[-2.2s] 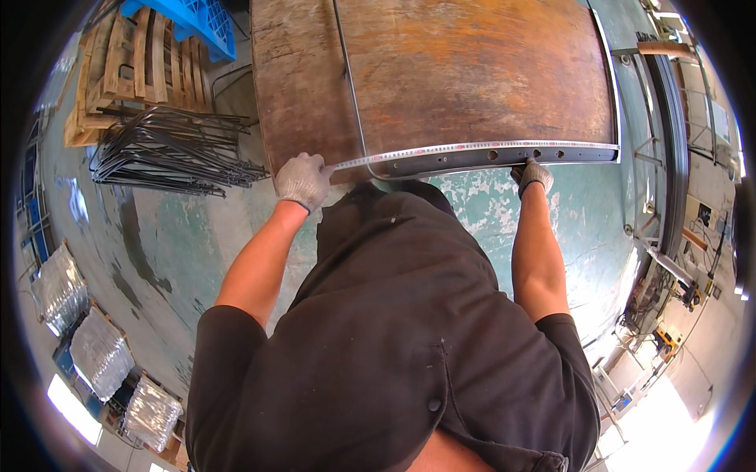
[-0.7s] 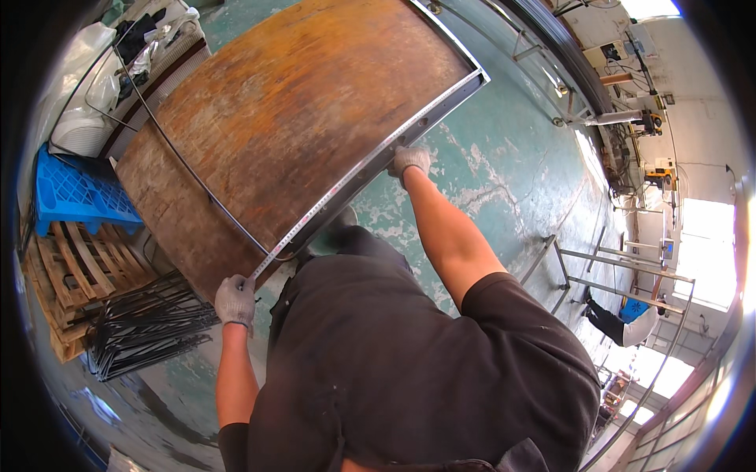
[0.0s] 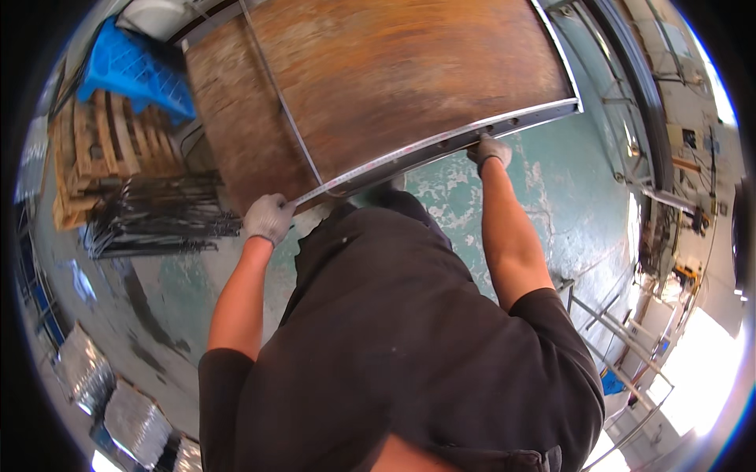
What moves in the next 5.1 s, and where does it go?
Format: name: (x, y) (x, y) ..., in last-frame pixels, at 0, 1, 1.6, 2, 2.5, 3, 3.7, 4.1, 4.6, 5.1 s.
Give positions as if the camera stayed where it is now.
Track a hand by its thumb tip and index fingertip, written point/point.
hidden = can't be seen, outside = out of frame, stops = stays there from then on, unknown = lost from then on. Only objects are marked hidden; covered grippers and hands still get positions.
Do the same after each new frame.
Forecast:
green tape measure: (283, 209) (286, 206) (286, 207) (286, 205) (286, 207) (287, 206) (273, 177) (256, 206) (259, 220) (287, 283)
U-shaped bent metal rod: (446, 155) (456, 154) (455, 154) (456, 153) (455, 153) (452, 152) (444, 148) (454, 159) (493, 203) (369, 273)
left hand: (294, 202)/(284, 210) (298, 200)/(289, 208) (296, 200)/(286, 207) (296, 198)/(286, 204) (294, 200)/(285, 207) (296, 198)/(289, 201) (284, 165)/(281, 171) (252, 177)/(257, 184) (233, 197)/(259, 201) (274, 264)/(287, 266)
right hand: (480, 133)/(476, 142) (488, 132)/(485, 137) (489, 132)/(484, 136) (490, 131)/(485, 136) (487, 132)/(483, 134) (483, 135)/(473, 144) (456, 145)/(462, 141) (462, 150)/(465, 149) (492, 189)/(504, 185) (359, 456)/(357, 459)

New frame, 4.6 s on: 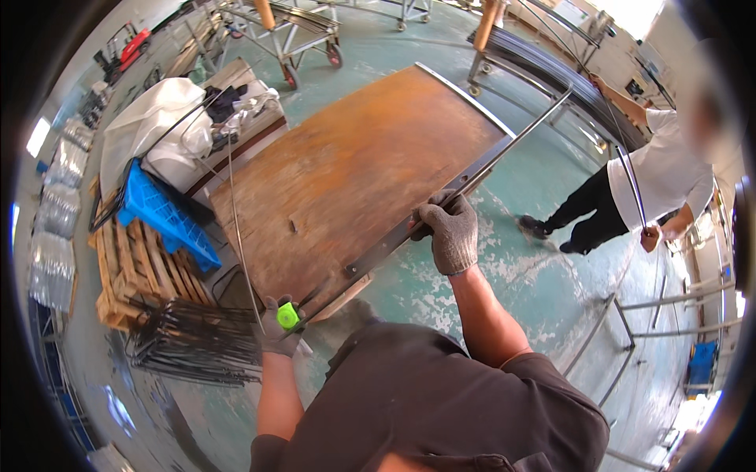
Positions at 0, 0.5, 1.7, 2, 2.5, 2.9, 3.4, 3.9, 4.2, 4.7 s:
green tape measure: (288, 315) (322, 369) (379, 456) (348, 461) (263, 463) (259, 466) outside outside outside hidden
U-shaped bent metal rod: (431, 218) (366, 301) outside outside outside outside (385, 452) (283, 411) (244, 400) (220, 353)
left hand: (264, 298)/(285, 300) (307, 352)/(319, 354) (380, 446)/(382, 440) (344, 452)/(347, 448) (255, 453)/(256, 450) (249, 457)/(250, 455) outside outside outside (187, 462)/(182, 462)
right hand: (424, 209)/(431, 203) (357, 398)/(350, 387) unknown

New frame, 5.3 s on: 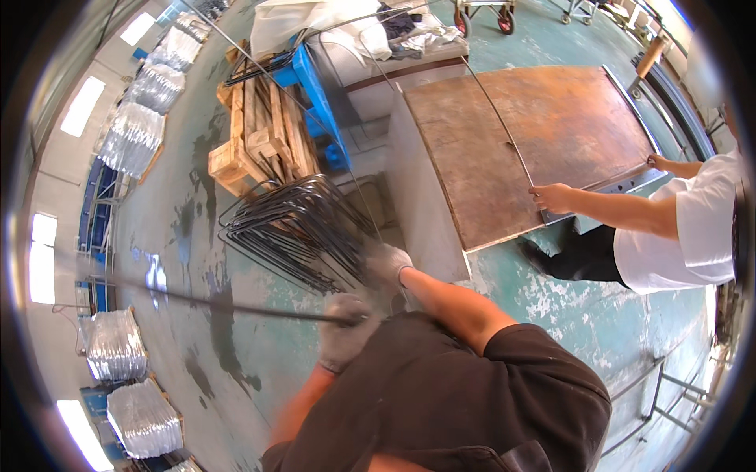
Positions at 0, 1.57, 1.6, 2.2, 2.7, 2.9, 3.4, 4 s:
U-shaped bent metal rod: (378, 236) (328, 383) (327, 384) (316, 333) (340, 249) (323, 258) (324, 301) (351, 322)
left hand: (373, 317)/(368, 315) (393, 345)/(392, 346) (394, 345)/(391, 347) (379, 318)/(379, 315) (373, 281)/(366, 277) (362, 277)/(358, 276) (341, 301)/(346, 303) (335, 315)/(334, 323)
right hand: (362, 258)/(368, 247) (343, 390)/(337, 382) (341, 390)/(335, 383) (319, 355)/(315, 348) (346, 265)/(341, 261) (333, 274)/(328, 266) (339, 309)/(334, 296) (423, 305)/(431, 299)

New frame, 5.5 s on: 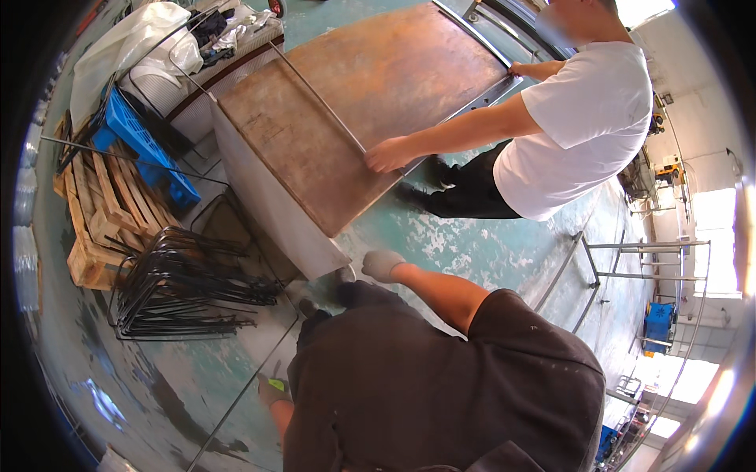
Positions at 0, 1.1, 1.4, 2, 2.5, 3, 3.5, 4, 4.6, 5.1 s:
U-shaped bent metal rod: (289, 328) (246, 388) (246, 388) (214, 418) (225, 403) (236, 386) (249, 369) hidden hidden hidden
left hand: (257, 371)/(270, 377) (271, 333)/(268, 336) (272, 332)/(268, 334) (269, 332)/(264, 330) (281, 331)/(278, 328) (300, 325)/(292, 323) (311, 326)/(300, 322) (313, 317)/(305, 315) (305, 307)/(298, 309) (307, 307)/(299, 305)
right hand: (365, 273)/(367, 269) (384, 287)/(388, 284) (386, 288)/(390, 285) (389, 300)/(393, 297) (410, 347)/(415, 346) (428, 304)/(426, 302) (454, 334)/(452, 334) (435, 332)/(436, 330) stops

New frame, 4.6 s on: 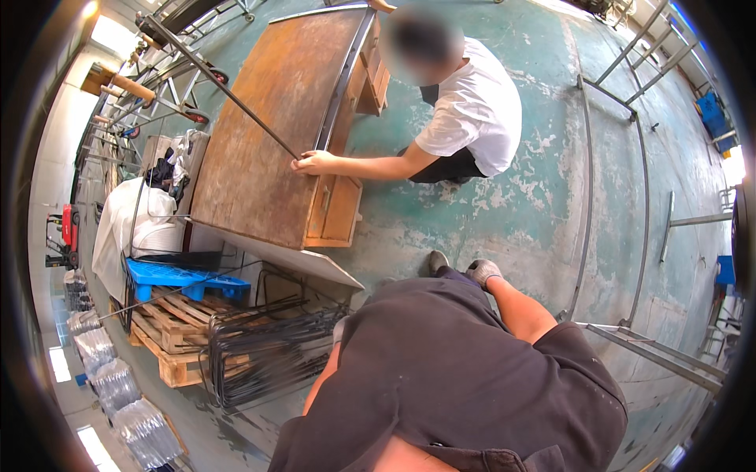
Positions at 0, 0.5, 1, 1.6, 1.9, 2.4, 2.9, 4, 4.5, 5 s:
left hand: (355, 313)/(354, 318) (355, 312)/(353, 314) (356, 308)/(353, 311) (361, 306)/(358, 308) (363, 306)/(358, 308) (370, 306)/(363, 312) (371, 303)/(367, 305) (284, 209)/(280, 209) (279, 206)/(272, 208) (274, 211)/(267, 212)
right hand: (468, 272)/(471, 270) (466, 269)/(469, 267) (467, 269)/(470, 266) (469, 272)/(471, 271) (469, 272)/(471, 270) (472, 273)/(474, 273) (475, 267)/(477, 266) (471, 207)/(477, 206) (418, 162)/(423, 164) (346, 122)/(335, 113)

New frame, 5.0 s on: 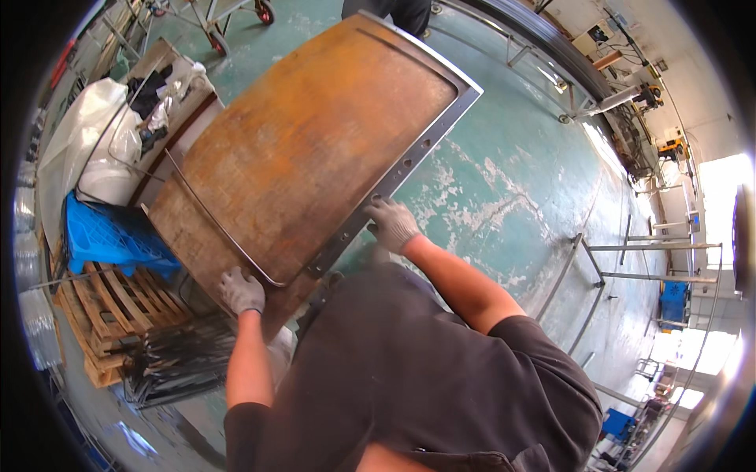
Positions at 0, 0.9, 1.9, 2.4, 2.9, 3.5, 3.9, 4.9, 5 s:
left hand: (248, 277)/(238, 269) (273, 275)/(264, 273) (284, 288)/(277, 281) stops
right hand: (371, 230)/(366, 211) (371, 215)/(360, 199) (378, 213)/(368, 187) (377, 208)/(370, 188) (373, 235)/(361, 216) (369, 230)/(364, 215) (369, 228)/(363, 216) (388, 191)/(377, 180) (386, 192)/(376, 179)

